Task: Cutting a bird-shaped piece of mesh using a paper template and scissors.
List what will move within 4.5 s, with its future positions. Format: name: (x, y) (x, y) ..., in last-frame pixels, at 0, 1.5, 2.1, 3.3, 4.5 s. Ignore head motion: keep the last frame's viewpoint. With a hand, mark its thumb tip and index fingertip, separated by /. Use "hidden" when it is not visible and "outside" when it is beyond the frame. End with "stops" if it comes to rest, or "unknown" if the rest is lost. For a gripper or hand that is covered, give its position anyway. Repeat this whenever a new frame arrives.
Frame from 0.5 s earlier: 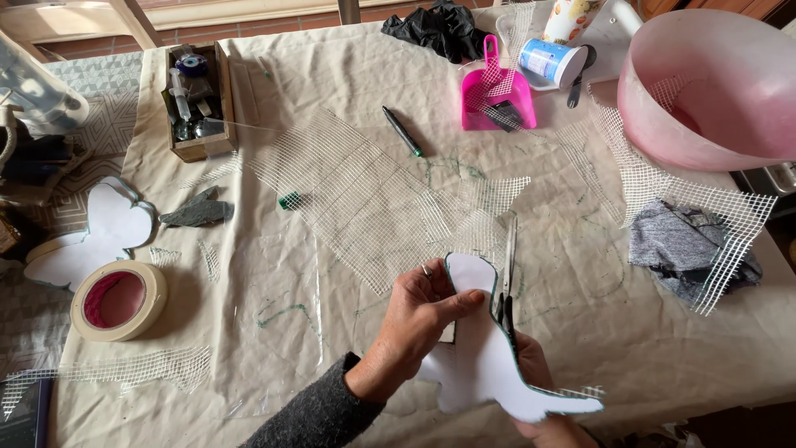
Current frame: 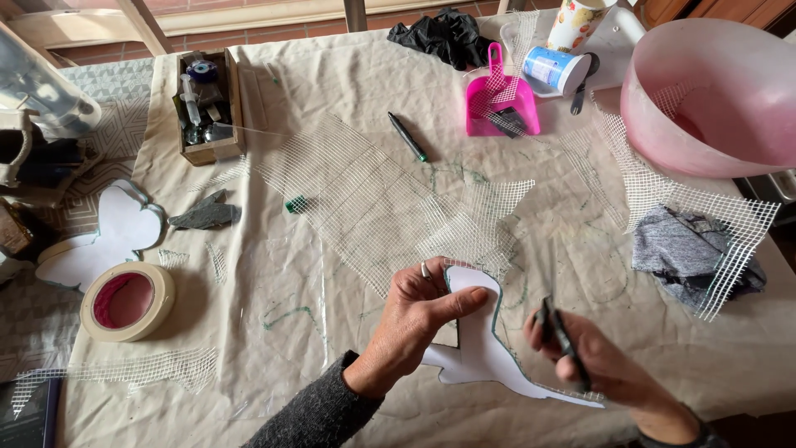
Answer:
white paper bird template with mesh: (479, 348) (475, 350) (470, 347) (470, 345) (462, 347)
black-handled scissors: (556, 330) (524, 308) (525, 309) (529, 315) (528, 321)
left hand: (479, 293)/(478, 280) (487, 292)/(483, 303) (488, 295)/(488, 300) (492, 303)/(491, 310) (497, 316)/(495, 319)
right hand: (564, 368)/(533, 344) (537, 379)/(559, 338) (547, 370)/(572, 342) (549, 369)/(567, 352) (549, 382)/(576, 350)

